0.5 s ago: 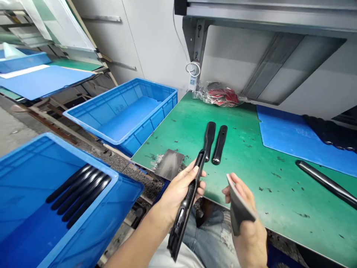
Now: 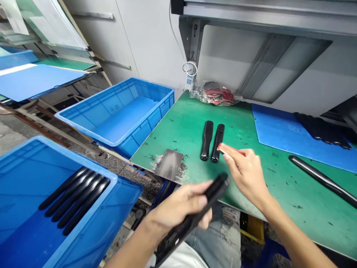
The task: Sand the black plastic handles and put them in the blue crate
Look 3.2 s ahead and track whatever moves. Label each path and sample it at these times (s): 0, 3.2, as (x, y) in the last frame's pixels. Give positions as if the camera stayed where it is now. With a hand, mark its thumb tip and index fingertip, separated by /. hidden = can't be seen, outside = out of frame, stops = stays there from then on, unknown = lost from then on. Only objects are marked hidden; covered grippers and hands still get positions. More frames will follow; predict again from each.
red and grey sanding pad: (222, 148) (243, 197)
black plastic handle with hole: (192, 220) (188, 163)
left hand: (208, 199)/(223, 193) (178, 142)/(195, 148)
right hand: (221, 168)/(214, 157) (238, 204)/(249, 183)

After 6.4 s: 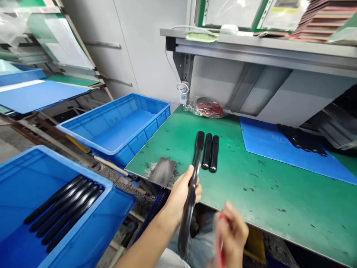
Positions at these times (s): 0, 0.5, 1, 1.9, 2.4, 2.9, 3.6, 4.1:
red and grey sanding pad: (220, 238) (229, 155) (221, 188) (232, 181) (216, 184) (201, 186) (206, 200) (203, 174)
contoured black plastic handle: (191, 194) (184, 217) (176, 198) (153, 186) (170, 169) (171, 169) (172, 174) (171, 180)
left hand: (196, 164)/(200, 169) (186, 191)/(200, 195) (186, 169)/(185, 161) (150, 151)/(170, 148) (170, 153)/(165, 163) (168, 155)/(160, 167) (167, 155)/(163, 167) (159, 153)/(160, 160)
right hand: (222, 231)/(230, 204) (230, 163)/(224, 152) (224, 193)/(216, 176) (241, 185)/(227, 169) unknown

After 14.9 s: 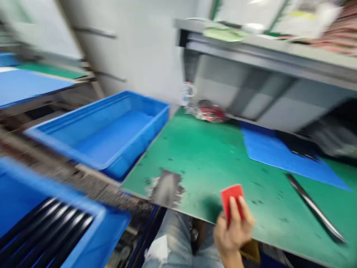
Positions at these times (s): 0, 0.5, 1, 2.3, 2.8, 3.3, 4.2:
red and grey sanding pad: (232, 203) outside outside (252, 193) (237, 202) (228, 171) (227, 235)
black plastic handle with hole: (314, 208) (314, 208) (316, 208) (199, 244) (184, 229) (195, 234) (185, 190)
right hand: (225, 215)/(237, 205) outside/(299, 244) outside (265, 201)/(248, 187) (244, 227)/(238, 200) (220, 183)/(218, 172) (225, 251)/(216, 219)

